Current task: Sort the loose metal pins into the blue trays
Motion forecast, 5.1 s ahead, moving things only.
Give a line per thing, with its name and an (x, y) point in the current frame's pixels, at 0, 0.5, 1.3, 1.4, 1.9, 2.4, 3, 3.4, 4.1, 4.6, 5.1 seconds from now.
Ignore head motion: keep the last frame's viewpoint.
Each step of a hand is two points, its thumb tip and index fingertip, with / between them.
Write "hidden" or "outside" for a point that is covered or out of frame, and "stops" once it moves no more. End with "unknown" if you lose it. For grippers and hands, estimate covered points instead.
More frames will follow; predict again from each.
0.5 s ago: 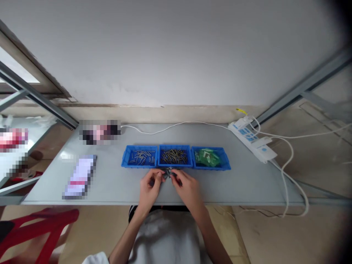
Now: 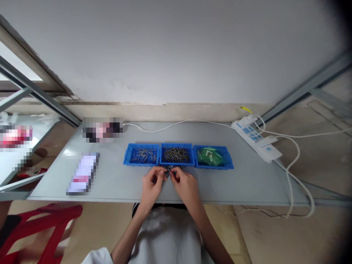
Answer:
small metal pin: (167, 171) (172, 172) (172, 177) (172, 177) (172, 177) (159, 170) hidden hidden hidden hidden hidden
left hand: (164, 170)/(166, 172) (169, 174)/(171, 172) (170, 178)/(171, 179) (170, 178)/(170, 178) (170, 179)/(170, 179) (158, 171)/(157, 172) (154, 177)/(158, 173) (165, 183)/(169, 182) (171, 182)/(174, 182) (170, 179)/(172, 181) (170, 178)/(172, 180)
right hand: (171, 172)/(171, 174) (174, 174)/(173, 176) (175, 180)/(173, 176) (175, 180)/(172, 176) (174, 179)/(171, 178) (175, 179)/(170, 176) (168, 181)/(165, 183) (171, 181)/(169, 182) (175, 183)/(172, 177) (175, 179)/(171, 175) (174, 179)/(171, 176)

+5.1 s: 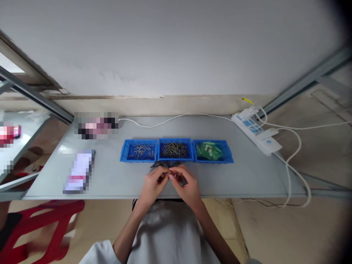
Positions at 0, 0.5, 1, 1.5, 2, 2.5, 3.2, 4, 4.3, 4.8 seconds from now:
small metal pin: (169, 172) (174, 159) hidden hidden hidden hidden hidden hidden hidden hidden
left hand: (168, 174)/(170, 176) (156, 167)/(159, 167) (162, 168)/(164, 168) (168, 174)/(171, 173) (167, 171)/(169, 171) (168, 171)/(169, 171) (134, 154)/(133, 148) (171, 179)/(174, 178) stops
right hand: (172, 175)/(170, 172) (175, 162)/(171, 158) (172, 171)/(171, 172) (172, 174)/(171, 174) (173, 174)/(170, 172) (173, 174)/(170, 172) (179, 178)/(176, 177) (174, 178)/(173, 177) (173, 179)/(170, 172) (174, 176)/(171, 176)

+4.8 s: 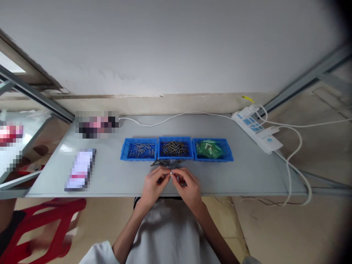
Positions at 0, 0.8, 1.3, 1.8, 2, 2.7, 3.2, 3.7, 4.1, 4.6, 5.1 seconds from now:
small metal pin: hidden hidden (169, 170) (170, 170) (171, 169) (170, 172) (169, 171) (171, 171) (170, 171) (136, 150) hidden
left hand: (170, 174)/(172, 175) (164, 168)/(168, 170) (167, 169)/(170, 171) (168, 169)/(171, 171) (169, 170)/(171, 168) (169, 173)/(171, 174) (167, 171)/(170, 171) (169, 171)/(171, 171) (169, 173)/(171, 171) (135, 155)/(136, 151) (174, 178)/(179, 175)
right hand: (174, 174)/(171, 173) (181, 171)/(178, 171) (179, 170)/(178, 171) (179, 169)/(178, 170) (177, 170)/(177, 170) (174, 173)/(171, 172) (175, 173)/(172, 173) (175, 173)/(173, 173) (176, 173)/(172, 174) (184, 173)/(181, 172) (181, 175)/(179, 176)

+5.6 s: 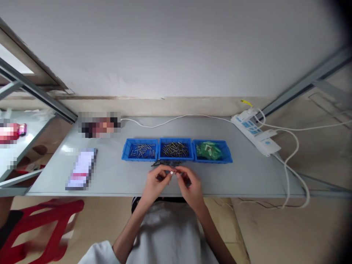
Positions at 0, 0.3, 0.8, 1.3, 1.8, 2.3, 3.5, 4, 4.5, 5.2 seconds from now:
small metal pin: (173, 172) (173, 172) (174, 172) (145, 153) hidden hidden hidden hidden hidden hidden
left hand: (172, 173)/(173, 172) (172, 172)/(172, 172) (172, 173)/(173, 172) (144, 158)/(146, 153) (159, 171)/(163, 169) (172, 173)/(175, 172) (166, 169)/(167, 168) (171, 170)/(170, 170) stops
right hand: (178, 174)/(176, 170) (177, 175)/(173, 169) (176, 174)/(174, 173) (179, 174)/(176, 173) (181, 171)/(178, 172) (180, 172)/(177, 173) (178, 177)/(174, 178) (178, 177)/(175, 177) (178, 175)/(175, 173) (175, 172)/(171, 169)

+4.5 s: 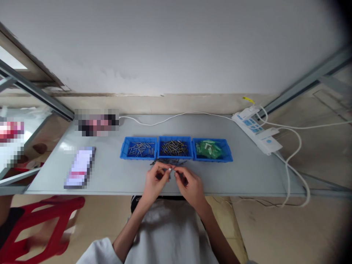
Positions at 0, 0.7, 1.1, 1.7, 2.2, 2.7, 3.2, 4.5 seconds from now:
left hand: (171, 169)/(169, 170) (170, 169)/(168, 169) (170, 169)/(169, 169) (140, 153)/(141, 147) (166, 174)/(170, 173) (169, 175)/(171, 177) (167, 174)/(169, 174) (168, 169)/(165, 169)

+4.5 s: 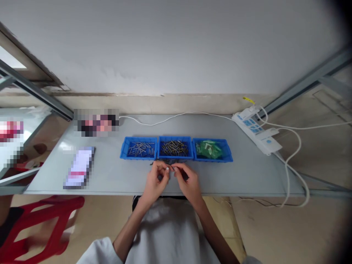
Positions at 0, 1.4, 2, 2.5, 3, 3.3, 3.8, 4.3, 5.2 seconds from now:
small metal pin: (169, 168) (169, 168) (162, 162) hidden hidden hidden hidden hidden hidden
small metal pin: hidden hidden hidden hidden (173, 169) (172, 171) (172, 172) (171, 172) (162, 165)
left hand: (168, 169)/(165, 169) (169, 169)/(168, 170) (158, 165)/(160, 161) (144, 158)/(148, 155) (170, 173)/(175, 171) (170, 173)/(175, 173) (171, 174)/(176, 174) (171, 173)/(174, 174) (160, 166)/(163, 166)

